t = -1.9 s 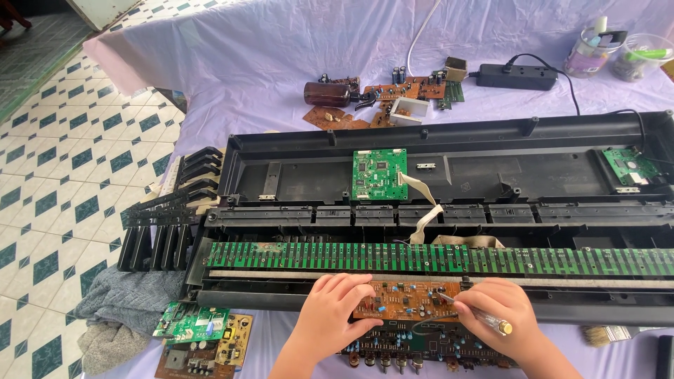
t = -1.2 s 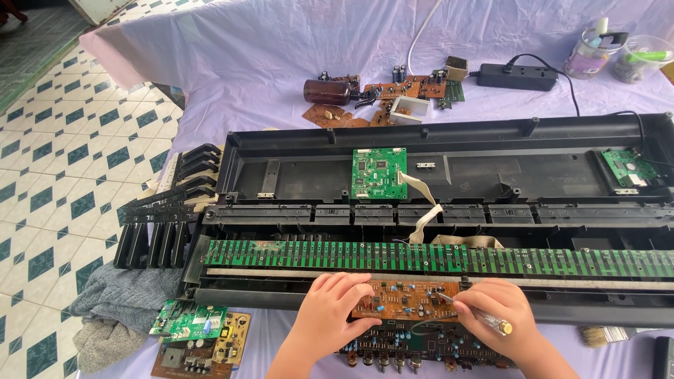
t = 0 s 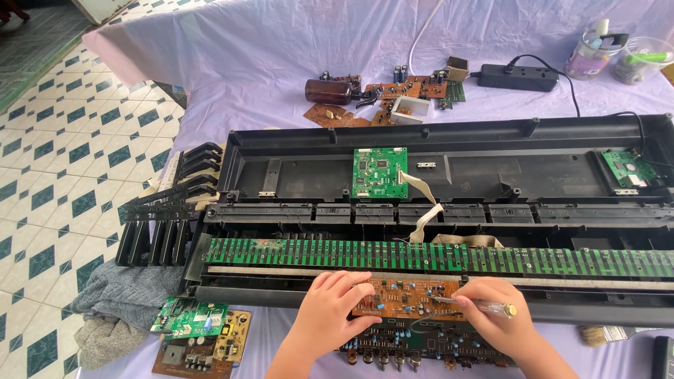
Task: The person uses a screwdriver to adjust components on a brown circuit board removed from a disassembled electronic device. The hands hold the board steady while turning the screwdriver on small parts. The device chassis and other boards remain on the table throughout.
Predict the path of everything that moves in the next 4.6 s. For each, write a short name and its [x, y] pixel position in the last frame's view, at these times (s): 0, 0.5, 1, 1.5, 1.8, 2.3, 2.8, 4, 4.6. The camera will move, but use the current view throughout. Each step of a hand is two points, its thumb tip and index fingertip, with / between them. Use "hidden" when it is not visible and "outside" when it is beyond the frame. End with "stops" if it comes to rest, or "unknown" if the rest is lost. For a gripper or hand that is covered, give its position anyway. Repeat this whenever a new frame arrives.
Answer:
clear-handled screwdriver with gold cap: [478, 305] [478, 307] [477, 307] [477, 308] [474, 311] [474, 311] [461, 315] [441, 319] [430, 324]
right hand: [458, 298]/[457, 305] [455, 300]/[457, 305] [454, 300]/[454, 305] [452, 302]/[454, 305] [449, 304]/[451, 304] [451, 305]/[453, 307] [438, 310]/[442, 310] [422, 321]/[424, 314] [415, 327]/[415, 318]

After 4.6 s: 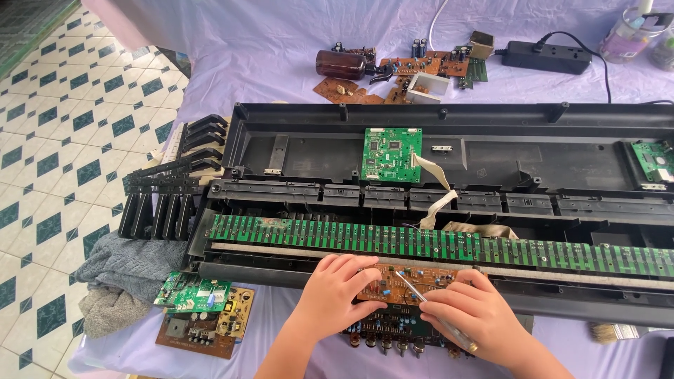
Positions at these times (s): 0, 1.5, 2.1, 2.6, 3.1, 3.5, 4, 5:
clear-handled screwdriver with gold cap: [439, 314] [440, 313] [441, 313] [442, 313] [443, 313] [442, 313] [449, 311] [419, 310]
right hand: [423, 316]/[424, 307] [422, 319]/[423, 306] [424, 318]/[424, 306] [423, 317]/[424, 305] [424, 317]/[424, 304] [424, 318]/[424, 304] [430, 315]/[432, 303] [399, 312]/[401, 305]

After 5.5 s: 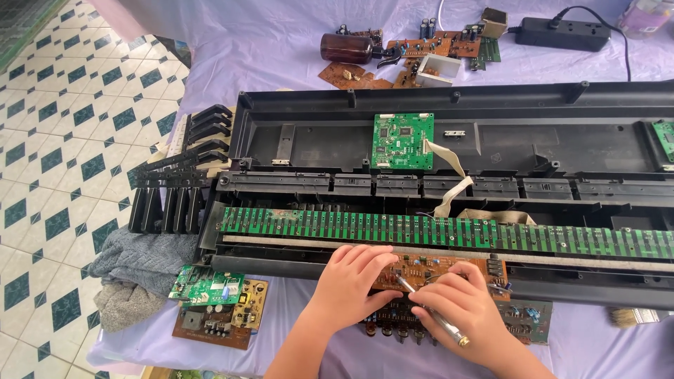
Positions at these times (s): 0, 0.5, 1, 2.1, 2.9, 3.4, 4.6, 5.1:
clear-handled screwdriver with gold cap: [434, 312] [443, 312] [449, 310] [453, 311] [445, 316] [445, 319] [426, 323] [432, 324]
right hand: [414, 308]/[413, 300] [424, 307]/[423, 301] [430, 302]/[429, 301] [436, 302]/[434, 301] [427, 313]/[422, 301] [425, 317]/[426, 307] [408, 320]/[407, 312] [410, 319]/[410, 310]

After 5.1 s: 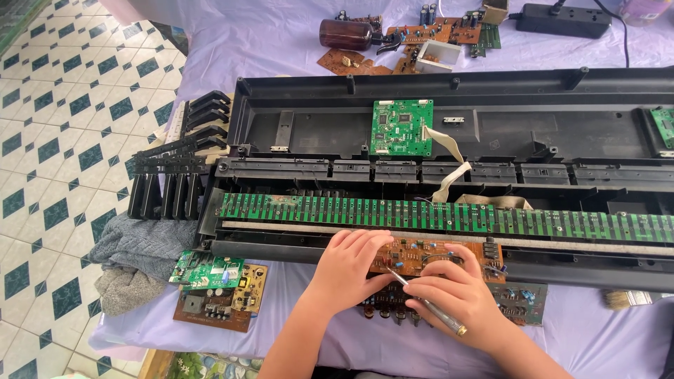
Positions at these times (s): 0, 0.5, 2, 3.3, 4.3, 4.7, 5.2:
clear-handled screwdriver with gold cap: [429, 303] [419, 260] [421, 267] [430, 267] [432, 265] [433, 264] [427, 264]
right hand: [408, 299]/[408, 290] [398, 258]/[406, 260] [402, 258]/[409, 263] [404, 256]/[421, 263] [413, 247]/[423, 267] [411, 245]/[423, 265] [403, 247]/[413, 262]

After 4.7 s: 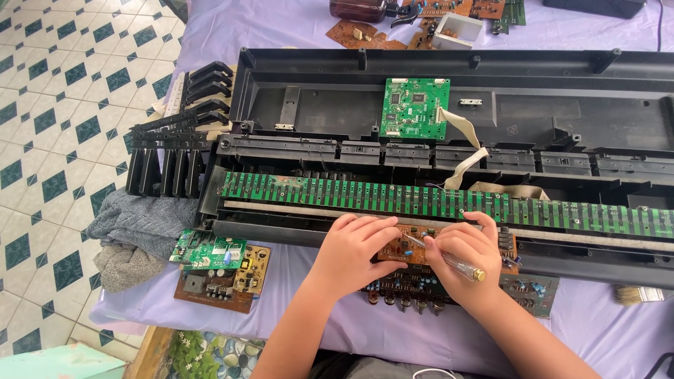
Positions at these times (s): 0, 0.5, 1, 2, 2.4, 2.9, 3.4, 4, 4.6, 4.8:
right hand: [424, 236]/[436, 257] [416, 238]/[426, 254] [418, 242]/[431, 248] [428, 237]/[435, 253] [435, 241]/[442, 263] stops

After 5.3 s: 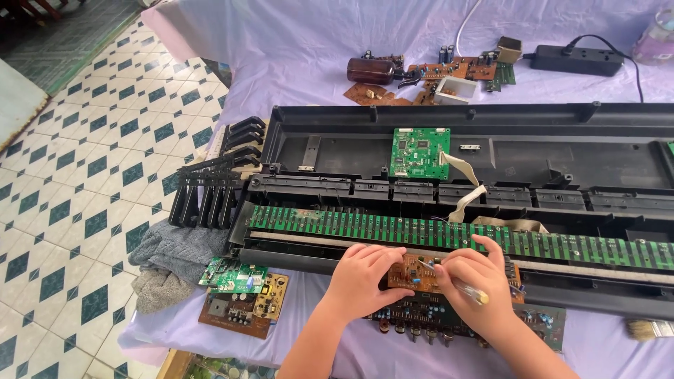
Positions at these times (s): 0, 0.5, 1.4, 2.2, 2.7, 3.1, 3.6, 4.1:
clear-handled screwdriver with gold cap: [456, 282] [461, 278] [463, 279] [466, 279] [470, 282] stops
right hand: [436, 267]/[447, 284] [441, 261]/[449, 280] [445, 262]/[452, 281] [447, 261]/[454, 284] [454, 260]/[459, 286] [452, 260]/[461, 286] [455, 255]/[459, 279] [454, 257]/[459, 280]

